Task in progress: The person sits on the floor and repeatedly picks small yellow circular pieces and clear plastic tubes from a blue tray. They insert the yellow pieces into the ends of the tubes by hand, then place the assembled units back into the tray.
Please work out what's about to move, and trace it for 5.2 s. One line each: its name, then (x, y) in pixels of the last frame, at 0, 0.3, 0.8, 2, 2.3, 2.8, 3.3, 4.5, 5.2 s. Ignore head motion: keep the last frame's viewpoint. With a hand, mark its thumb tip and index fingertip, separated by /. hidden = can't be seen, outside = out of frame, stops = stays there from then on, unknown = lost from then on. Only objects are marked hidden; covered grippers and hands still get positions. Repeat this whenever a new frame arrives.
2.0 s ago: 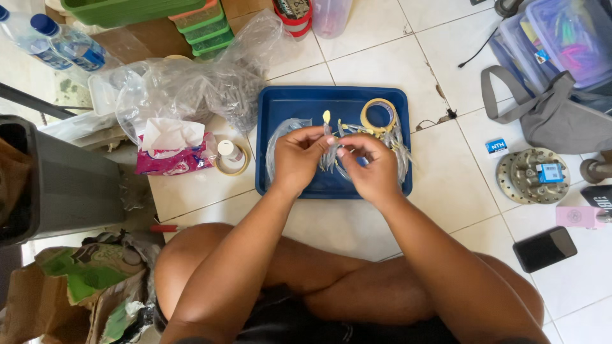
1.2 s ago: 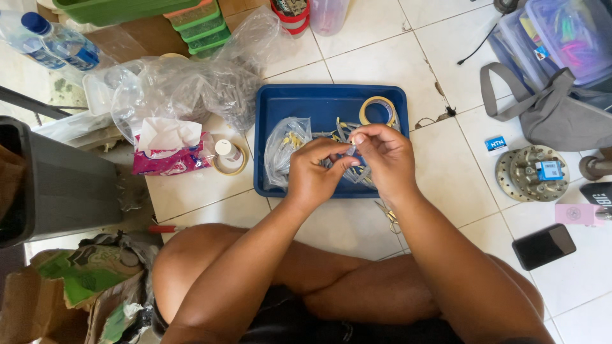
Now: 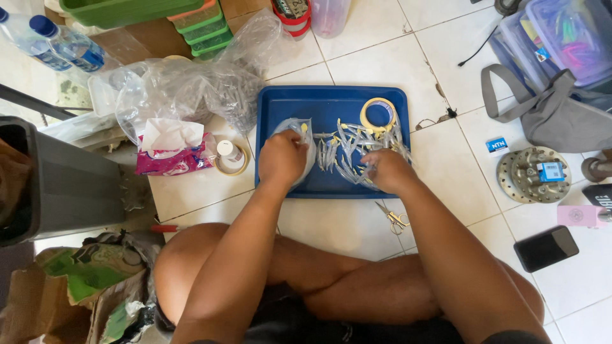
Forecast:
clear tube with yellow tip: hidden hidden (363, 137) (351, 149) (351, 149) (348, 146) hidden hidden hidden
clear tube with yellow tip: hidden hidden hidden hidden hidden hidden hidden (337, 139) (347, 149)
left hand: (303, 149)/(299, 143) (292, 155)/(290, 153) (320, 143)/(317, 143) (353, 153)/(352, 140) (353, 154)/(353, 142) (348, 151)/(351, 141) (292, 154)/(291, 150) (338, 142)/(341, 134) (348, 150)/(350, 142)
right hand: (370, 173)/(363, 163) (364, 183)/(357, 180) (365, 140)/(366, 131) (356, 138)/(357, 136) (356, 138)/(356, 138) (352, 138)/(347, 132) (360, 166)/(364, 162) (345, 139)/(344, 130) (353, 136)/(353, 137)

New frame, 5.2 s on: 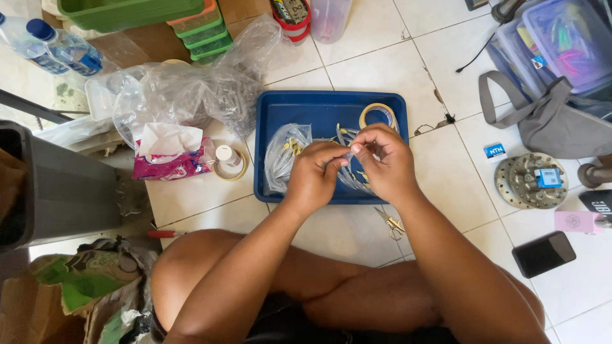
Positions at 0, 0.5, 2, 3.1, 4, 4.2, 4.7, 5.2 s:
clear tube with yellow tip: (349, 156) (349, 151) (298, 149) hidden hidden hidden hidden hidden
clear tube with yellow tip: hidden hidden hidden (357, 155) (356, 162) (353, 162) (320, 144) hidden
left hand: (349, 157)/(352, 149) (345, 154)/(348, 145) (296, 154)/(295, 148) (364, 169)/(357, 153) (362, 170)/(358, 156) (359, 169)/(356, 157) (318, 157)/(315, 151) (289, 162)/(285, 162)
right hand: (355, 143)/(355, 144) (360, 142)/(358, 144) (374, 181)/(374, 183) (366, 142)/(366, 141) (357, 153)/(356, 152) (356, 152)/(357, 151) (377, 153)/(377, 148) (386, 163)/(392, 160)

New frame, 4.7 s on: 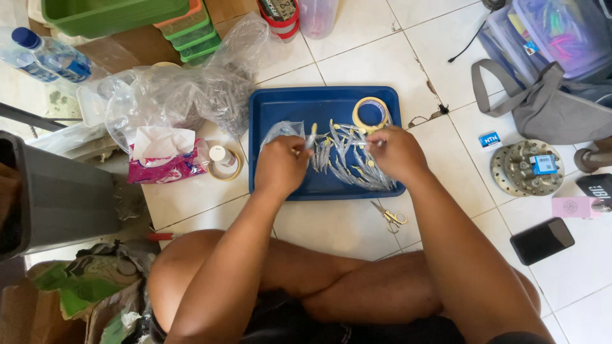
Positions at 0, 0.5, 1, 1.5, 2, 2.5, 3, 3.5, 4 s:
clear tube with yellow tip: hidden hidden (379, 129) (323, 138) (340, 153) (342, 154) (338, 148) (287, 141) hidden
left hand: (310, 153)/(307, 146) (282, 159)/(278, 159) (312, 146)/(310, 139) (332, 149)/(323, 134) (344, 160)/(340, 146) (344, 159)/(343, 147) (340, 156)/(340, 143) (283, 151)/(282, 146) (289, 149)/(282, 143)
right hand: (368, 146)/(368, 141) (379, 156)/(385, 152) (381, 140)/(383, 140) (327, 156)/(331, 151) (350, 140)/(350, 140) (352, 139)/(350, 140) (358, 133)/(353, 129) (410, 151)/(406, 143) (393, 154)/(395, 151)

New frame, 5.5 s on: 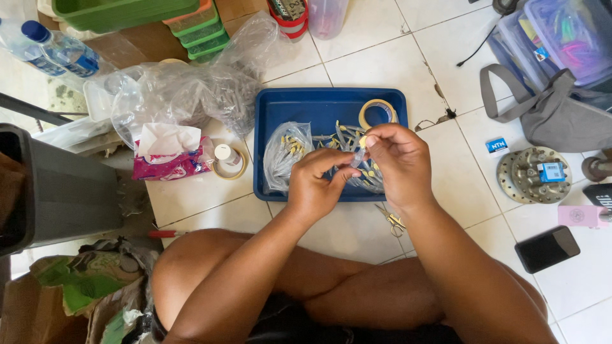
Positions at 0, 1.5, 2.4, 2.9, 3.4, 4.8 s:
clear tube with yellow tip: (358, 156) (295, 136) hidden hidden hidden hidden
left hand: (361, 168)/(356, 155) (288, 149)/(289, 142) (344, 157)/(350, 148) (358, 168)/(350, 152) (358, 166)/(347, 153) (289, 160)/(285, 158)
right hand: (368, 140)/(366, 138) (412, 134)/(407, 128) (358, 151)/(354, 145) (355, 144)/(356, 136) (357, 143)/(357, 140) (366, 174)/(368, 172)

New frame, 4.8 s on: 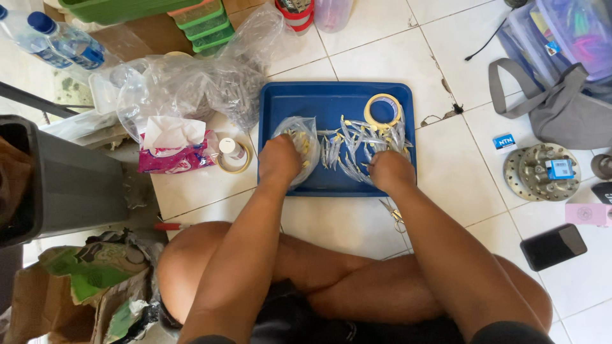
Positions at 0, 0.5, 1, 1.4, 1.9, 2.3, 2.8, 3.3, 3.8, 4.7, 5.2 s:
clear tube with yellow tip: hidden (369, 142) (359, 142) (361, 145) (363, 151) (360, 153) (297, 138) hidden hidden hidden hidden
clear tube with yellow tip: hidden hidden hidden hidden hidden hidden hidden hidden (351, 127) (354, 147) (355, 149)
left hand: (293, 153)/(288, 151) (337, 148)/(337, 139) (360, 160)/(358, 147) (361, 161)/(357, 148) (363, 163)/(360, 151) (363, 163)/(357, 151) (291, 146)/(292, 145) (309, 145)/(302, 140) (343, 138)/(342, 129) (359, 152)/(355, 140) (357, 154)/(357, 141)
right hand: (370, 167)/(372, 166) (369, 140)/(366, 138) (379, 128)/(369, 124) (368, 132)/(370, 129) (368, 132)/(363, 136) (360, 138)/(361, 141) (402, 151)/(400, 148) (399, 153)/(400, 152) (357, 139)/(362, 136) (362, 133)/(360, 133) (364, 133)/(359, 136)

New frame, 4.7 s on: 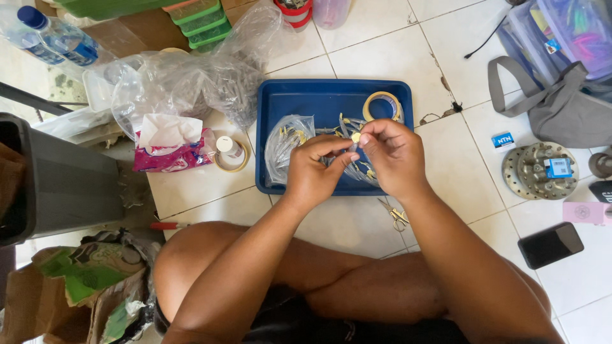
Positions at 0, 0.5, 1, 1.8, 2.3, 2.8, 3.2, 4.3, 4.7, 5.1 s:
clear tube with yellow tip: hidden hidden hidden hidden (367, 151) (350, 138) (352, 138) (361, 154) (341, 135) hidden
left hand: (359, 153)/(355, 140) (357, 155)/(357, 142) (358, 155)/(359, 144) (291, 149)/(287, 148) (335, 151)/(334, 143) (356, 154)/(350, 134) (356, 155)/(350, 135) (363, 163)/(363, 145) (333, 147)/(337, 133) (288, 151)/(290, 147)
right hand: (362, 134)/(360, 134) (364, 133)/(359, 136) (358, 141)/(356, 142) (384, 178)/(383, 179) (366, 158)/(365, 153) (355, 141)/(355, 136) (358, 135)/(357, 130) (360, 141)/(360, 137) (368, 128)/(360, 123) (371, 176)/(371, 175)

